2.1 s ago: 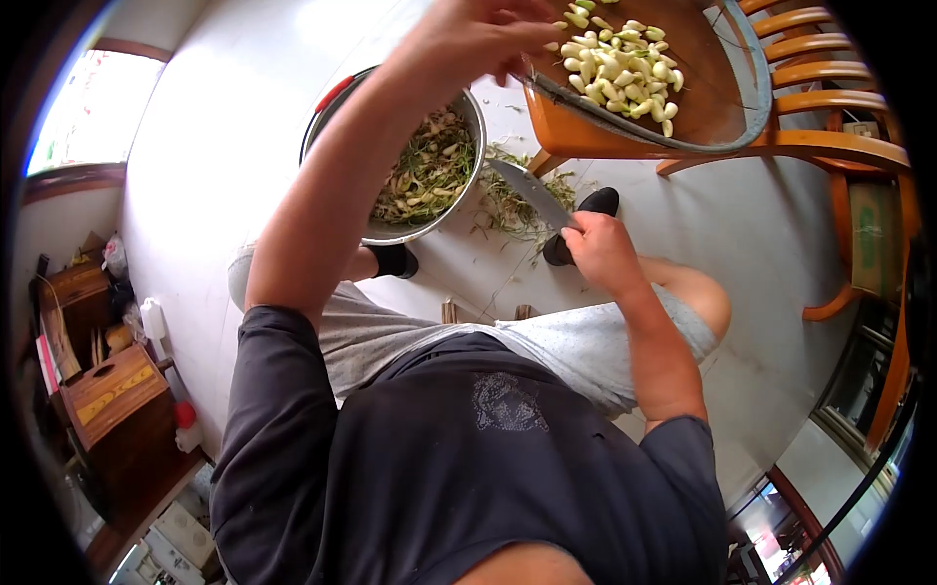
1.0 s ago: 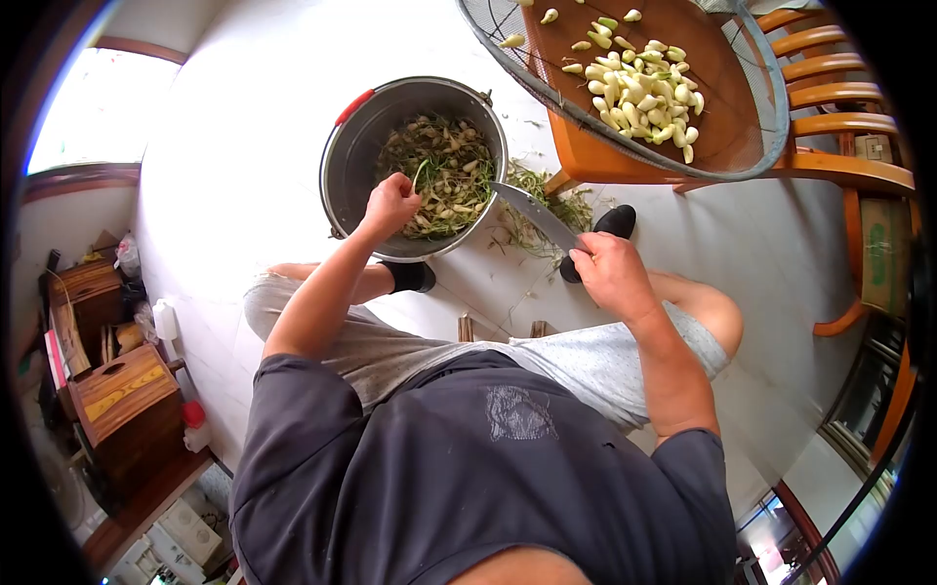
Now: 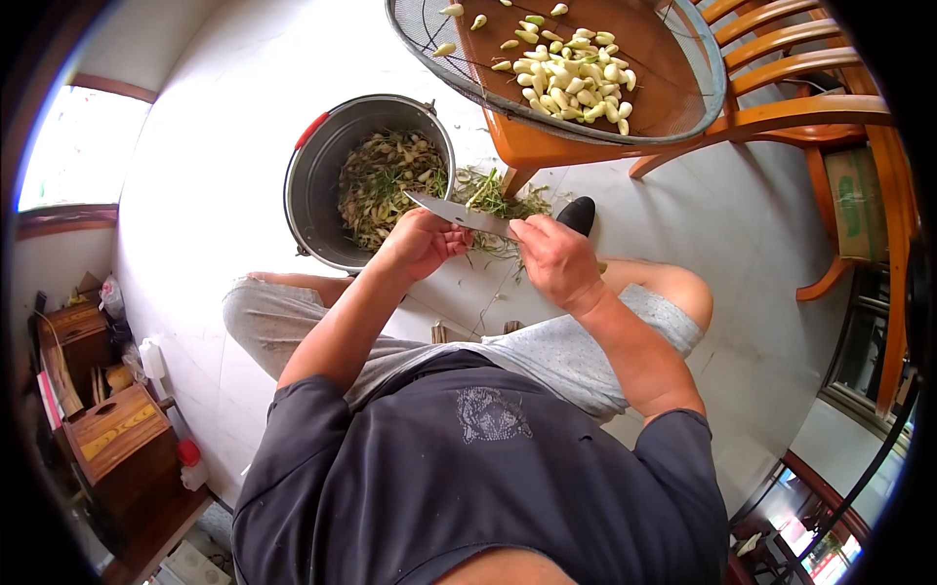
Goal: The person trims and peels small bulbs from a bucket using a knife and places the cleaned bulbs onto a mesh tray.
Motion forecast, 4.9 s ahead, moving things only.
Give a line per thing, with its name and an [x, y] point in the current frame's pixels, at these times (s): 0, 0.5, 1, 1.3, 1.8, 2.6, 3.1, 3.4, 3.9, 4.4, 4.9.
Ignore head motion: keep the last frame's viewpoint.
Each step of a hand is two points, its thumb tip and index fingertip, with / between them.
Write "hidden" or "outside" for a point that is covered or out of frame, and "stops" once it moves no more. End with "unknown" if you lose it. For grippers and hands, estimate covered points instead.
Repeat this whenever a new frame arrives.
steel kitchen knife: [488, 224] [485, 223] [511, 202] [501, 202] [490, 215] [523, 210] [519, 216] [516, 211] [498, 212] [494, 206] [475, 200]
small pale bulb: [444, 212] [447, 207] [450, 202] [458, 204] [459, 203] [461, 203] [529, 112] hidden hidden hidden hidden
small pale bulb: hidden hidden hidden hidden hidden hidden hidden hidden hidden [372, 185] [435, 190]
left hand: [455, 215]/[465, 216] [452, 209]/[464, 214] [442, 201]/[449, 193] [452, 205]/[454, 196] [461, 205]/[460, 205] [454, 206]/[451, 197] [517, 112]/[519, 90] [393, 133]/[393, 137] [403, 221]/[406, 219] [381, 193]/[376, 189] [429, 188]/[435, 188]
right hand: [524, 241]/[517, 227] [521, 239]/[515, 227] [534, 227]/[534, 223] [522, 227]/[519, 214] [520, 236]/[513, 220] [542, 235]/[543, 232] [537, 236]/[547, 241] [540, 237]/[547, 239] [522, 234]/[530, 235] [521, 231]/[527, 232] [509, 227]/[504, 213]

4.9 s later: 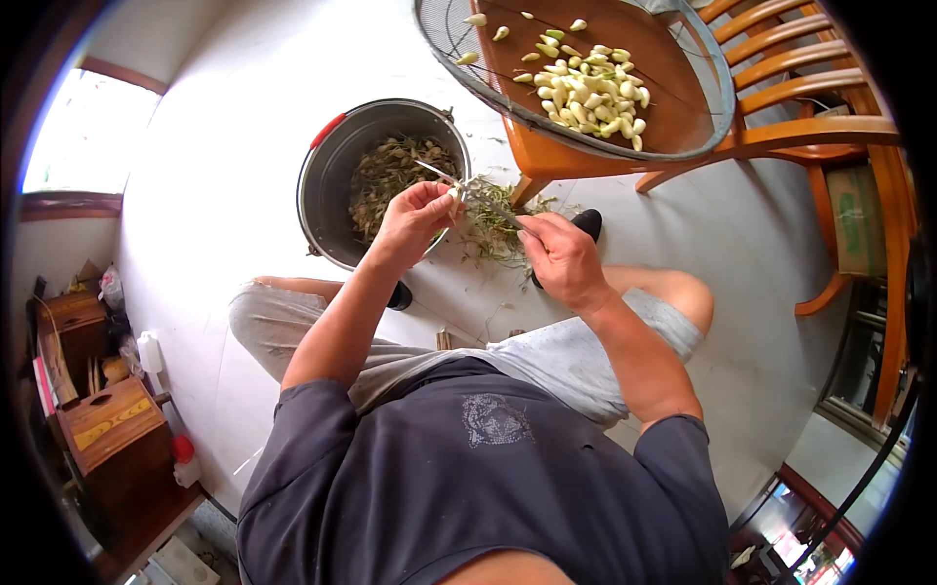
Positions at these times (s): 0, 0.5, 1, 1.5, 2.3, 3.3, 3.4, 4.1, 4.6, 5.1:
steel kitchen knife: [495, 208] [503, 225] [503, 225] [520, 214] [520, 203] [526, 242] [520, 245] [520, 232] [515, 221] [511, 217]
small pale bulb: [454, 196] [463, 199] [472, 202] [481, 206] [452, 202] [468, 155] [518, 118] hidden hidden hidden
small pale bulb: hidden hidden hidden hidden hidden hidden hidden hidden [410, 195] [429, 204]
left hand: [449, 194]/[454, 194] [483, 214]/[489, 208] [486, 219]/[490, 218] [485, 209]/[490, 211] [459, 202]/[450, 200] [459, 146]/[463, 158] [505, 121]/[503, 131] [432, 219]/[435, 219] [419, 201]/[409, 202] [439, 207]/[438, 210]
right hand: [527, 236]/[522, 222] [535, 241]/[531, 223] [534, 242]/[529, 224] [550, 239]/[549, 232] [540, 231]/[537, 219] [545, 260]/[550, 260] [542, 263]/[548, 262] [544, 251]/[549, 252] [540, 244]/[546, 246] [536, 244]/[535, 236]

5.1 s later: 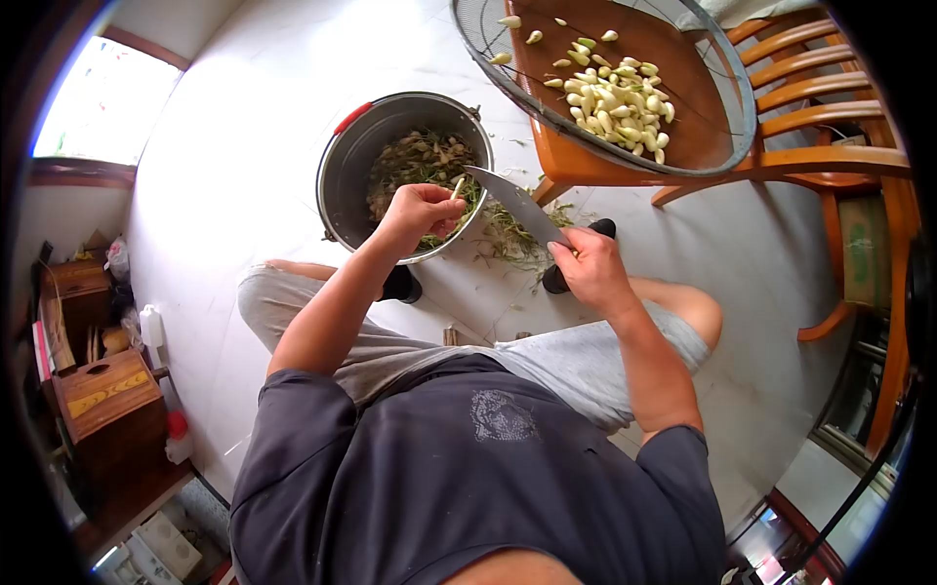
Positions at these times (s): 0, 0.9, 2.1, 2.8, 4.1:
steel kitchen knife: [533, 218] [533, 231] [539, 217] [538, 226] [564, 225]
small pale bulb: [452, 199] hidden [511, 210] hidden [524, 175]
left hand: [462, 203]/[460, 206] [504, 220]/[505, 226] [502, 206]/[502, 207] [498, 208]/[497, 205] [510, 175]/[519, 171]
right hand: [556, 246]/[555, 239] [566, 254]/[561, 244] [563, 246]/[561, 231] [566, 251]/[563, 233] [579, 247]/[582, 249]

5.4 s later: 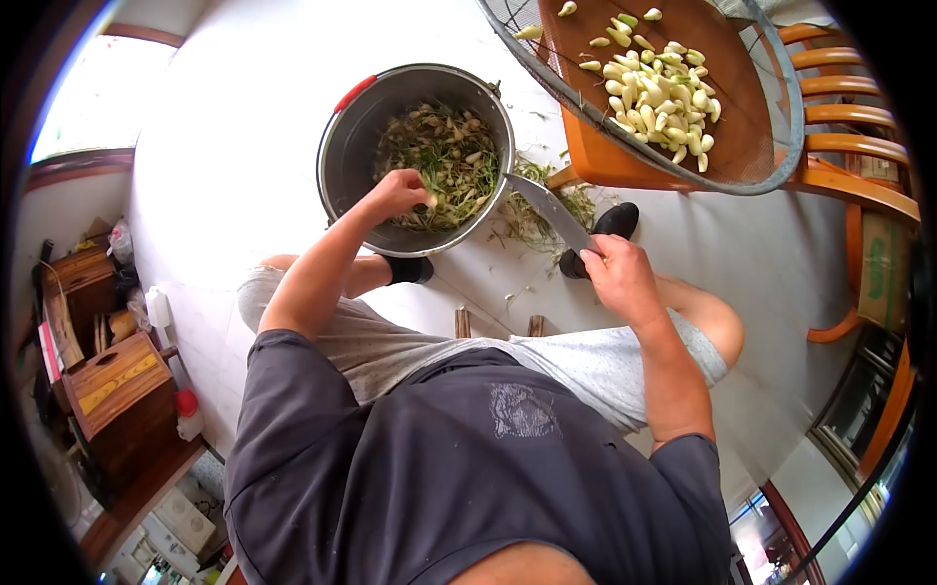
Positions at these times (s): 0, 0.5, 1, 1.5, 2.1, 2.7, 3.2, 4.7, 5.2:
steel kitchen knife: [564, 222] [571, 220] [558, 226] [583, 232] [575, 220] [561, 235] hidden [559, 241] [552, 242]
small pale bulb: [430, 200] [440, 159] [524, 223] [528, 219] [519, 196] hidden hidden hidden hidden
left hand: [427, 196]/[423, 194] [431, 154]/[441, 153] [524, 219]/[527, 224] [528, 221]/[531, 219] [508, 193]/[509, 190] [526, 210]/[526, 205] [527, 209]/[525, 203] [436, 189]/[437, 190] [439, 193]/[438, 187]
right hand: [588, 252]/[591, 251] [593, 252]/[592, 240] [590, 260]/[587, 240] [609, 264]/[609, 261] [594, 255]/[592, 244] [592, 263]/[591, 244] unknown

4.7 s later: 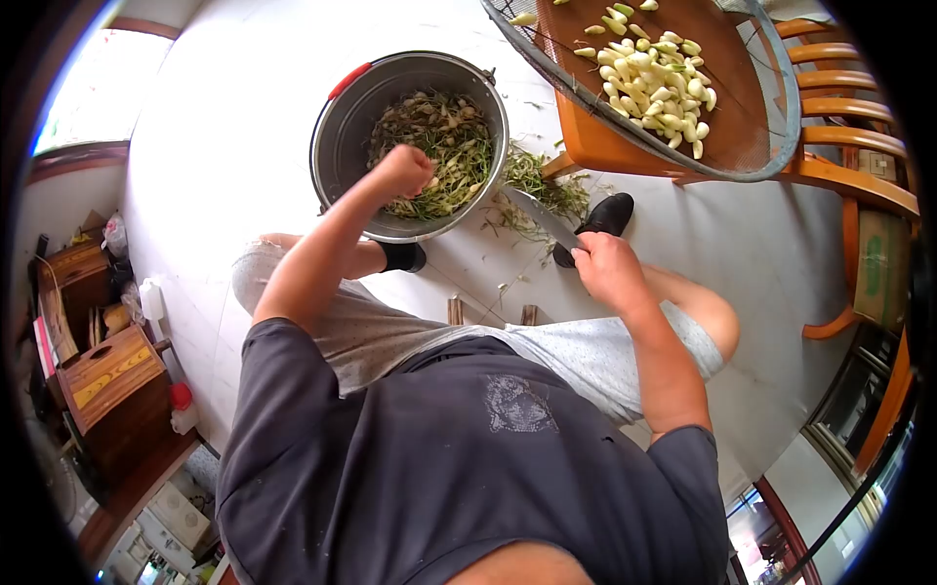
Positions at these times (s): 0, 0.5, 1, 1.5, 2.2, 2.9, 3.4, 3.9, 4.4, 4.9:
steel kitchen knife: [553, 227] [547, 228] [542, 199] [547, 228] [558, 215] [575, 201] [558, 208] [579, 228] [569, 218] [555, 204]
small pale bulb: hidden hidden [463, 171] [489, 184] [528, 204] [503, 179] [518, 194] [517, 188] hidden hidden
left hand: [430, 175]/[431, 176] [433, 180]/[432, 174] [460, 173]/[464, 174] [518, 210]/[528, 200] [522, 207]/[528, 199] [506, 181]/[501, 173] [522, 195]/[512, 191] [515, 190]/[511, 183] [617, 55]/[608, 29] [411, 180]/[410, 181]
right hand: [578, 253]/[581, 251] [572, 250]/[576, 248] [574, 242]/[571, 225] [581, 253]/[580, 233] [588, 250]/[586, 236] [594, 237]/[592, 228] [585, 243]/[581, 228] [595, 251]/[599, 256] [588, 245]/[595, 249] [578, 236]/[585, 238]

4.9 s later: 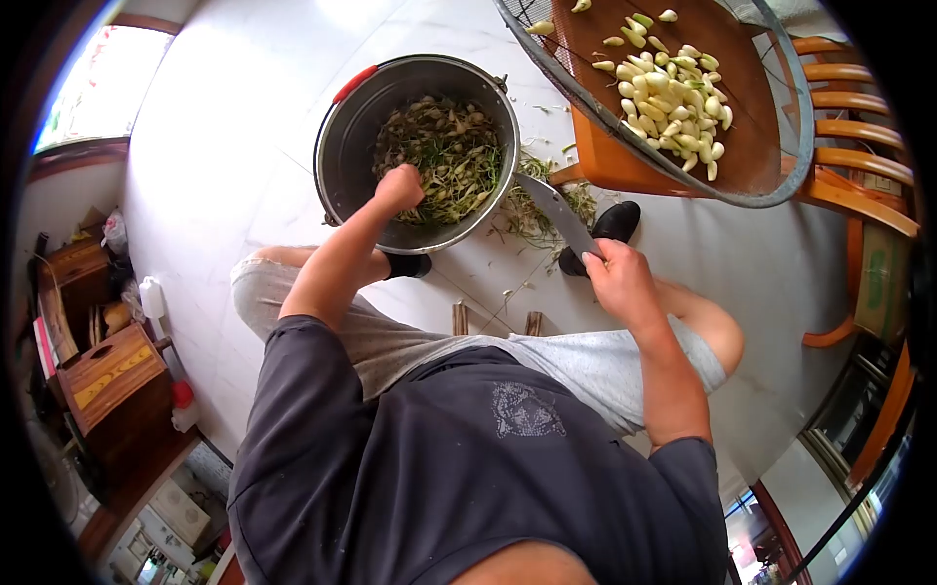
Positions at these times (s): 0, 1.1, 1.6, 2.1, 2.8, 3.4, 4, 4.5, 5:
steel kitchen knife: [567, 222] [555, 241] [563, 244] [597, 229] [568, 233] [564, 244] [594, 232] [585, 232] [558, 227]
small pale bulb: hidden [491, 225] [523, 230] [522, 205] [535, 210] [558, 198] [591, 182] hidden hidden
left hand: [417, 187]/[416, 188] [482, 215]/[494, 219] [517, 223]/[528, 227] [521, 210]/[528, 204] [528, 211]/[528, 209] [532, 215]/[534, 213] [582, 176]/[587, 173] [514, 83]/[514, 85] [419, 187]/[417, 182]
right hand: [589, 256]/[595, 257] [583, 275]/[581, 256] [597, 275]/[593, 264] [613, 261]/[617, 266] [595, 271]/[594, 255] [594, 275]/[596, 254] [612, 261]/[613, 258] [606, 266]/[611, 267] [583, 256]/[589, 257]

